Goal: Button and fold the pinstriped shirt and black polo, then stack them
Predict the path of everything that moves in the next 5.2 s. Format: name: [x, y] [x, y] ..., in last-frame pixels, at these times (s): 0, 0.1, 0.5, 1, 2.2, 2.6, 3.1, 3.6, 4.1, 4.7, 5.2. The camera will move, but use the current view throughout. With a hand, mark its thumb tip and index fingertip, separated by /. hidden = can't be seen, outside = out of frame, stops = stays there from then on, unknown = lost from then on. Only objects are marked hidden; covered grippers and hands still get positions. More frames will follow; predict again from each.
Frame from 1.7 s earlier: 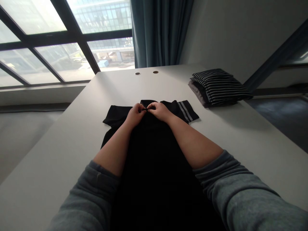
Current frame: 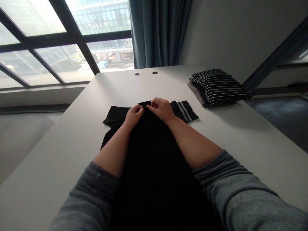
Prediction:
black polo shirt: [154, 157] [154, 157] [154, 157] [155, 157] [154, 157] [150, 156] [149, 155] [150, 154] [149, 154] [146, 153] [151, 152]
left hand: [143, 110]/[143, 111] [142, 109]/[142, 111] [144, 110]/[144, 109] [145, 110]/[145, 111] [142, 111]/[144, 108] [132, 108]/[135, 106] [140, 103]/[137, 101] [134, 97]/[133, 93] [133, 99]/[133, 84] [130, 94]/[129, 92] [134, 83]/[133, 83]
right hand: [147, 107]/[151, 107] [146, 110]/[149, 112] [151, 108]/[147, 110] [147, 112]/[147, 111] [152, 107]/[149, 107] [155, 102]/[153, 96] [155, 103]/[155, 100] [153, 105]/[149, 93] [160, 92]/[156, 81] [161, 93]/[162, 90] [162, 83]/[162, 78]

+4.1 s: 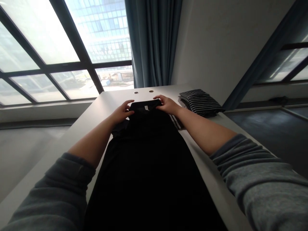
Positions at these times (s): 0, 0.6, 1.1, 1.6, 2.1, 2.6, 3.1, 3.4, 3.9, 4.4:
black polo shirt: [148, 162] [146, 161] [150, 161] [148, 167] [145, 166] [148, 166] [149, 164] [148, 165] [146, 168] [147, 170]
left hand: [135, 113]/[135, 102] [132, 109]/[131, 108] [135, 101]/[135, 101] [126, 126]/[127, 123] [104, 125]/[100, 125] [132, 122]/[132, 117] [135, 119]/[132, 115] [123, 122]/[121, 118] [111, 128]/[112, 123] [131, 124]/[129, 120]
right hand: [156, 108]/[153, 99] [157, 109]/[158, 106] [157, 101]/[157, 97] [170, 119]/[167, 118] [181, 121]/[182, 120] [165, 120]/[163, 115] [157, 119]/[159, 114] [164, 116]/[166, 112] [171, 126]/[169, 121] [163, 117]/[162, 115]

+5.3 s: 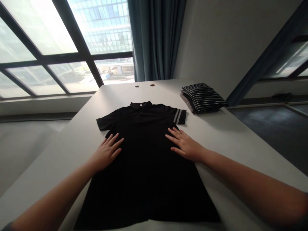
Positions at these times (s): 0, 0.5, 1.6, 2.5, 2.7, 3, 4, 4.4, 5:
black polo shirt: [145, 157] [146, 160] [148, 172] [147, 162] [147, 161] [149, 163] stops
left hand: [121, 150]/[124, 139] [116, 198]/[120, 179] [89, 222]/[99, 207] [106, 135]/[107, 130] [104, 134]/[105, 130] [98, 128]/[97, 125] [103, 128]/[100, 123] [103, 129]/[100, 126] [102, 128]/[98, 127]
right hand: [171, 148]/[165, 136] [182, 203]/[172, 180] [217, 222]/[209, 213] [185, 128]/[183, 124] [185, 128]/[184, 125] [184, 122]/[184, 117] [186, 120]/[186, 116] [188, 120]/[188, 118] [186, 121]/[185, 116]

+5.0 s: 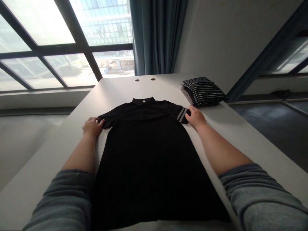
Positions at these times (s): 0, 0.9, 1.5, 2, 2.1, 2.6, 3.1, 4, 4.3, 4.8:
black polo shirt: [149, 154] [148, 148] [150, 146] [150, 146] [150, 145] [150, 146] [149, 148] [150, 151] [150, 149] [151, 149]
left hand: [104, 119]/[99, 119] [135, 105]/[134, 103] [139, 106]/[135, 101] [137, 105]/[133, 101] [138, 105]/[135, 100] [133, 106]/[129, 102] [104, 118]/[101, 114] unknown
right hand: [186, 114]/[186, 109] [155, 105]/[154, 101] [155, 105]/[156, 100] [155, 103]/[157, 98] [153, 103]/[155, 98] [156, 103]/[159, 99] [178, 109]/[180, 105] [187, 110]/[189, 108] [186, 106]/[189, 103] [185, 108]/[184, 103]

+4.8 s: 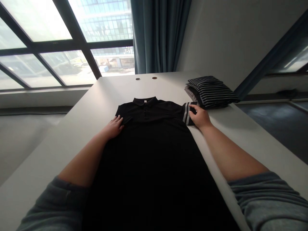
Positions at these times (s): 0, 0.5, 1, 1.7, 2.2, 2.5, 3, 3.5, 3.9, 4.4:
black polo shirt: [152, 156] [152, 156] [151, 156] [151, 155] [151, 154] [152, 155] [150, 159] [152, 169] [154, 174] [154, 180]
left hand: [124, 126]/[122, 118] [127, 127]/[124, 118] [127, 126]/[124, 118] [127, 125]/[125, 117] [131, 114]/[126, 109] [131, 113]/[126, 107] [127, 153]/[128, 139] [119, 206]/[124, 185] [108, 226]/[117, 206] outside
right hand: [190, 111]/[189, 105] [184, 111]/[184, 104] [162, 127]/[159, 118] [162, 112]/[168, 105] [161, 112]/[167, 105] [162, 111]/[167, 104] [170, 144]/[166, 129] [192, 201]/[182, 174] [211, 217]/[199, 186] outside/[217, 230]

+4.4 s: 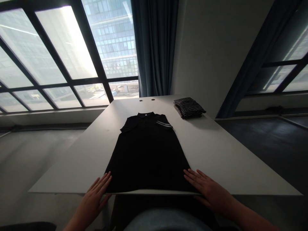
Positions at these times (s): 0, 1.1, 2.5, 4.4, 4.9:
black polo shirt: [148, 151] [147, 155] [146, 154] [129, 157] [143, 154]
left hand: [111, 193]/[113, 177] [99, 198]/[103, 184] [100, 191]/[99, 192] [102, 185]/[102, 188] [109, 181]/[109, 185]
right hand: [194, 195]/[183, 177] [200, 194]/[188, 183] [199, 197]/[188, 184] unknown

